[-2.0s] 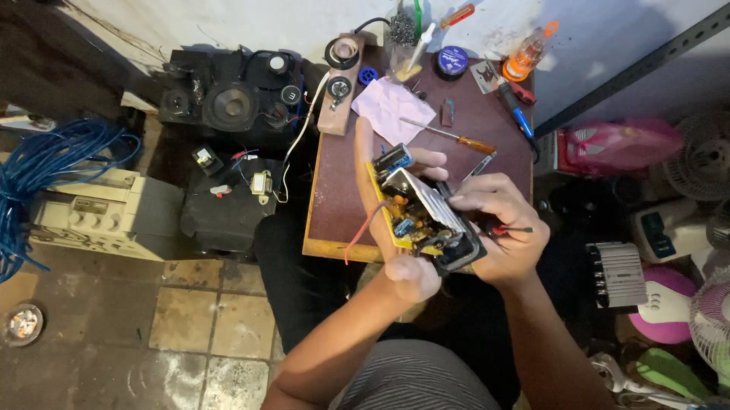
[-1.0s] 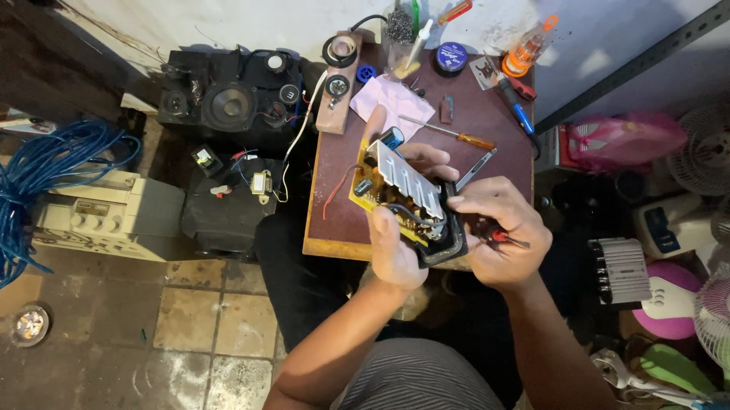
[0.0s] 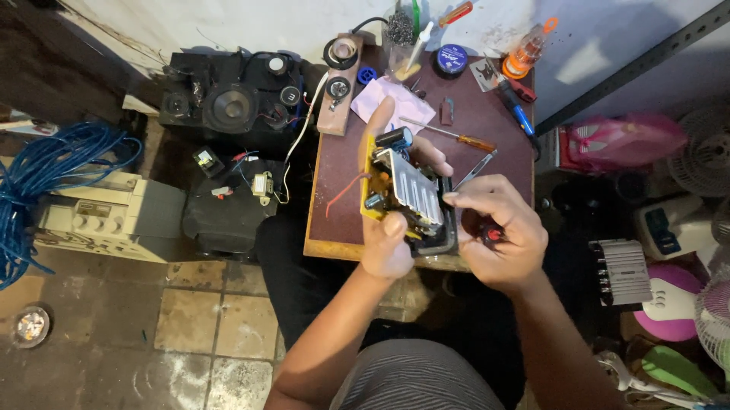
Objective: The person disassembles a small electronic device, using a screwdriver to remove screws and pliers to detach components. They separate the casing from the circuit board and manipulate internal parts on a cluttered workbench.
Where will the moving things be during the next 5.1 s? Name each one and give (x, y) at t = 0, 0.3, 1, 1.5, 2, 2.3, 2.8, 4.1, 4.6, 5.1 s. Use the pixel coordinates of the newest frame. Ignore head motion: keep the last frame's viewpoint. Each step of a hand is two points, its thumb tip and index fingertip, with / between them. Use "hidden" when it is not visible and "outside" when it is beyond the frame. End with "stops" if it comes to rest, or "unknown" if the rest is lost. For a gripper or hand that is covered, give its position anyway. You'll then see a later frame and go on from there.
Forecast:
circuit board with heatsink and black faceplate: (408, 194) (388, 170) (404, 158) (400, 145) (391, 143) (387, 141) (396, 147) (409, 149) (446, 154) (437, 190)
small red and black screwdriver: (493, 233) (478, 222) (425, 202) (418, 192) (408, 188) (407, 187) (411, 190) (480, 193) (503, 155) (493, 165)
left hand: (402, 230)/(385, 107) (384, 172)/(370, 100) (412, 164)/(392, 105) (424, 156)/(386, 100) (417, 147)/(384, 107) (417, 145)/(381, 105) (419, 156)/(391, 102) (350, 128)/(422, 125) (450, 188)/(392, 130) (474, 258)/(435, 132)
right hand: (448, 215)/(448, 198) (475, 235)/(466, 214) (427, 214)/(432, 205) (417, 198)/(420, 194) (409, 194)/(408, 190) (405, 192)/(406, 190) (412, 198)/(413, 195) (437, 212)/(463, 175) (481, 164)/(483, 166) (478, 188)/(449, 195)

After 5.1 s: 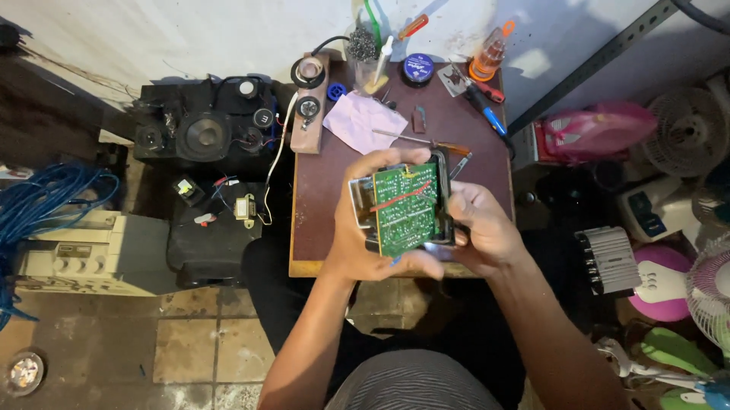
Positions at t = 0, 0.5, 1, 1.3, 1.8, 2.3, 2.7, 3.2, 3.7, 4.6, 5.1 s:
circuit board with heatsink and black faceplate: (405, 207) (383, 207) (372, 207) (352, 208) (353, 210) (388, 213) (395, 212) (379, 214) (348, 204) (365, 205) (384, 213)
small red and black screwdriver: (458, 177) (444, 192) (447, 208) (453, 212) (454, 217) (438, 214) (431, 212) (422, 219) (414, 226) (426, 211) (422, 216)
left hand: (443, 275)/(391, 154) (434, 240)/(376, 174) (428, 247)/(364, 167) (380, 258)/(334, 166) (390, 254)/(341, 170) (420, 249)/(392, 180) (426, 250)/(405, 173) (407, 249)/(389, 166) (340, 247)/(336, 167) (373, 254)/(375, 164) (396, 267)/(396, 174)
right hand: (447, 199)/(422, 207) (457, 207)/(441, 191) (450, 216)/(440, 203) (452, 222)/(451, 207) (450, 228)/(451, 211) (444, 226)/(446, 214) (460, 229)/(457, 236) (426, 230)/(430, 223) (418, 233)/(415, 222) (433, 220)/(431, 214) (430, 225)/(451, 232)

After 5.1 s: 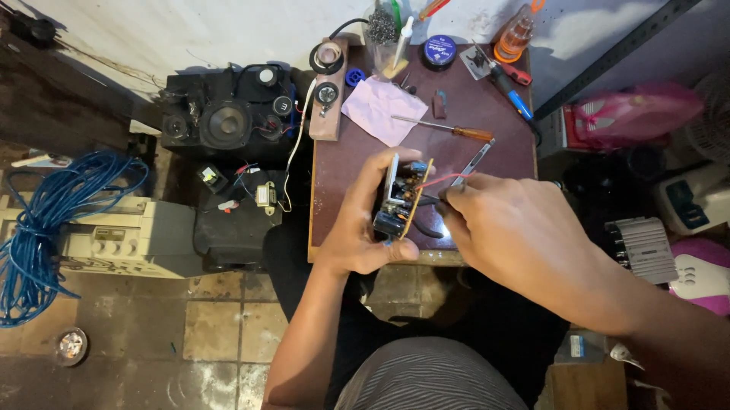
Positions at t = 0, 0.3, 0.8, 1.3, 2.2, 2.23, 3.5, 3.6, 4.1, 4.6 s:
circuit board with heatsink and black faceplate: (401, 197) (364, 185) (347, 175) (345, 183) (364, 209) (367, 212) (405, 201) (403, 201) (405, 210) (407, 209)
small red and black screwdriver: (440, 202) (431, 194) (431, 200) (425, 205) (452, 215) (450, 215) (483, 245) (483, 247) (485, 265) (488, 261)
left hand: (413, 251)/(414, 157) (357, 227)/(360, 137) (284, 190)/(364, 132) (287, 206)/(363, 135) (318, 220)/(380, 141) (321, 221)/(385, 143) (429, 224)/(350, 120) (427, 226)/(355, 120) (421, 234)/(367, 148) (423, 226)/(362, 148)
right hand: (448, 211)/(470, 218) (433, 200)/(431, 191) (431, 202)/(422, 198) (427, 211)/(420, 207) (409, 264)/(405, 175) (408, 263)/(405, 177) (422, 241)/(443, 194) (427, 239)/(445, 194) (450, 258)/(456, 210) (450, 249)/(457, 204)

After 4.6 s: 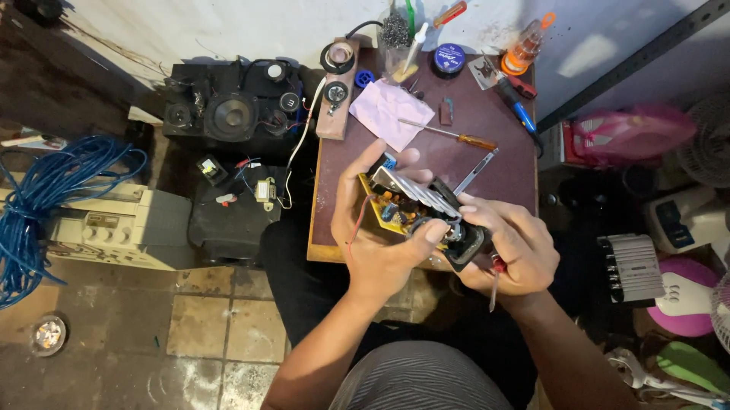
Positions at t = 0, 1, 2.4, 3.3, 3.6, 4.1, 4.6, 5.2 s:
circuit board with heatsink and black faceplate: (422, 211) (403, 186) (432, 188) (428, 182) (406, 178) (409, 178) (407, 179) (405, 170)
small red and black screwdriver: (498, 266) (471, 257) (473, 226) (436, 234) (434, 226) (430, 224) (421, 223) (412, 219)
left hand: (441, 227)/(382, 148) (393, 208)/(406, 146) (425, 199)/(412, 186) (386, 171)/(427, 164) (360, 162)/(405, 157) (348, 175)/(409, 165) (348, 174)/(400, 161) (360, 166)/(384, 170)
right hand: (461, 252)/(469, 209) (429, 221)/(441, 200) (438, 212)/(448, 180) (422, 209)/(432, 215) (404, 223)/(410, 201) (423, 230)/(413, 211) (416, 229)/(405, 212) (413, 220)/(403, 216)

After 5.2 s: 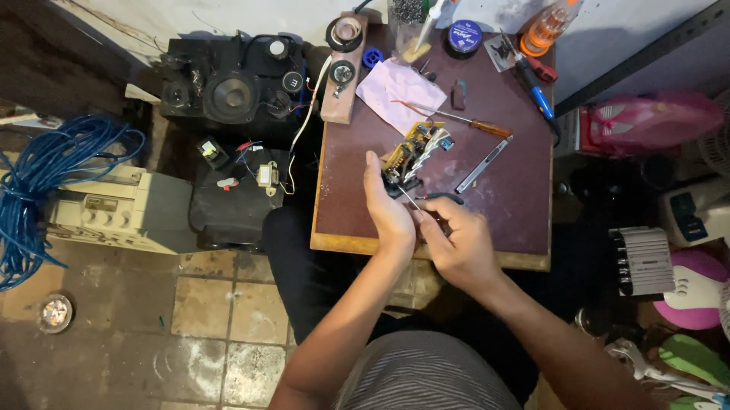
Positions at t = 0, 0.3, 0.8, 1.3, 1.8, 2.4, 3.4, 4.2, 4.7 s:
circuit board with heatsink and black faceplate: (414, 157) (418, 155) (428, 153) (440, 163) (441, 169) (429, 162) (424, 163) (435, 173) (425, 163)
small red and black screwdriver: (421, 211) (424, 209) (444, 200) (466, 209) (473, 219) (459, 222) (464, 225) (448, 233) (435, 228)
left hand: (367, 153)/(391, 157) (360, 151)/(405, 143) (423, 150)/(435, 151) (376, 148)/(441, 140) (407, 167)/(446, 145) (401, 166)/(437, 162) (392, 165)/(428, 151) (411, 181)/(418, 142) (397, 165)/(398, 140)
right hand: (422, 212)/(411, 207) (428, 215)/(415, 208) (444, 202)/(442, 199) (464, 211)/(459, 208) (472, 223)/(467, 222) (460, 219)/(451, 216) (469, 234)/(465, 237) (454, 242)/(448, 241) (439, 233)/(428, 231)

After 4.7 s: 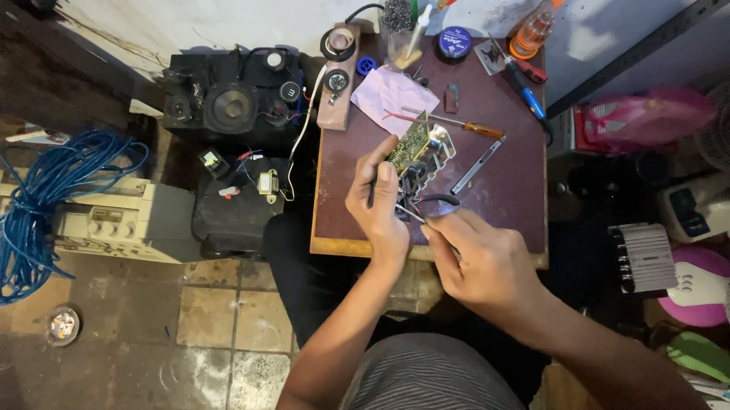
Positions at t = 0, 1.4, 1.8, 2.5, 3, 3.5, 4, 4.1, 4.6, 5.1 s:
circuit board with heatsink and black faceplate: (416, 162) (470, 196) (468, 197) (469, 195) (468, 198) (460, 192) (461, 207) (460, 208) (454, 204) (452, 209)
small red and black screwdriver: (428, 224) (539, 175) (538, 178) (538, 184) (532, 177) (539, 166) (534, 181) (534, 182) (536, 191) (522, 182)
left hand: (389, 165)/(390, 141) (434, 170)/(516, 183) (434, 172)/(513, 184) (430, 169)/(503, 181) (427, 170)/(508, 188) (396, 197)/(421, 204) (447, 236)/(438, 204) (445, 234)/(438, 206) (438, 227)/(428, 202) (443, 233)/(427, 207)
right hand: (432, 229)/(422, 227) (501, 175)/(508, 180) (501, 177)/(507, 183) (498, 183)/(504, 183) (492, 184)/(505, 183) (492, 167)/(502, 159) (484, 175)/(495, 172) (485, 174)/(492, 172) (486, 177)/(496, 176) (474, 178)/(483, 175)

